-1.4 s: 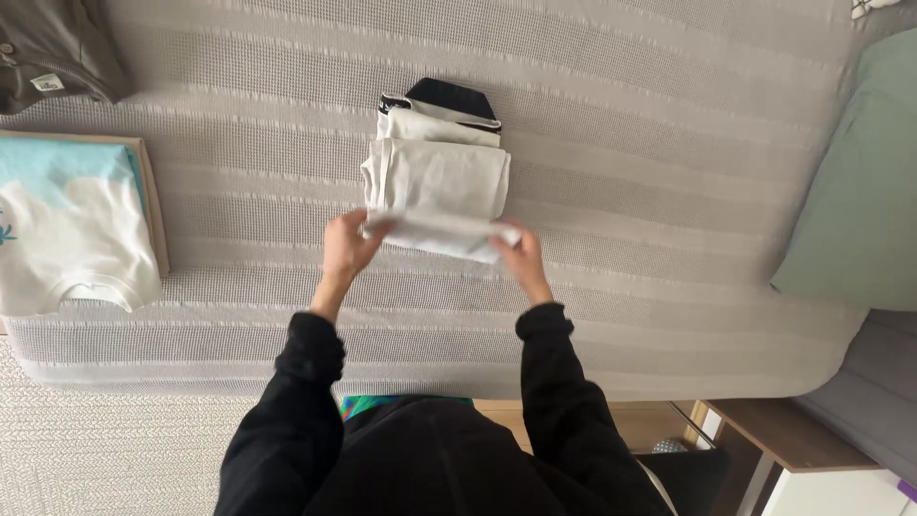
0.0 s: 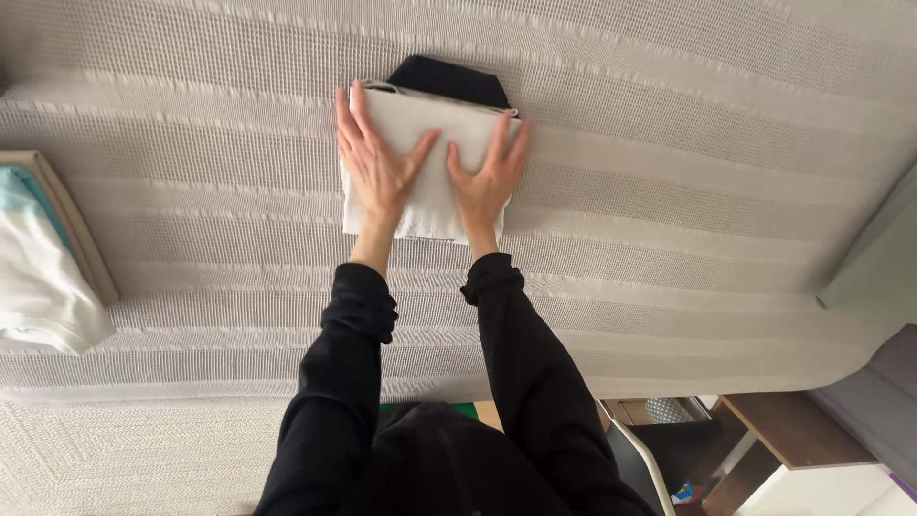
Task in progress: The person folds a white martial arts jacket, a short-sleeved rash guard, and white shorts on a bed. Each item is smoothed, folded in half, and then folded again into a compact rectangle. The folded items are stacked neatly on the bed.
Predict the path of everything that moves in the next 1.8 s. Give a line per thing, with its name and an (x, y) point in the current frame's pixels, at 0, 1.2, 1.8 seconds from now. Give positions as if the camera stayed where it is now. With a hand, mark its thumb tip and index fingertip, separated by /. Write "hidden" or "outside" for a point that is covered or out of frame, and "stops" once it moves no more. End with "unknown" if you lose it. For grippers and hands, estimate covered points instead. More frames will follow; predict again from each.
white martial arts jacket with black trim: (431, 151) (405, 260) (401, 280)
left hand: (442, 130)/(355, 87) (370, 250)/(359, 241) (408, 292)/(390, 264)
right hand: (449, 143)/(505, 113) (428, 246)/(453, 220) (450, 307)/(455, 294)

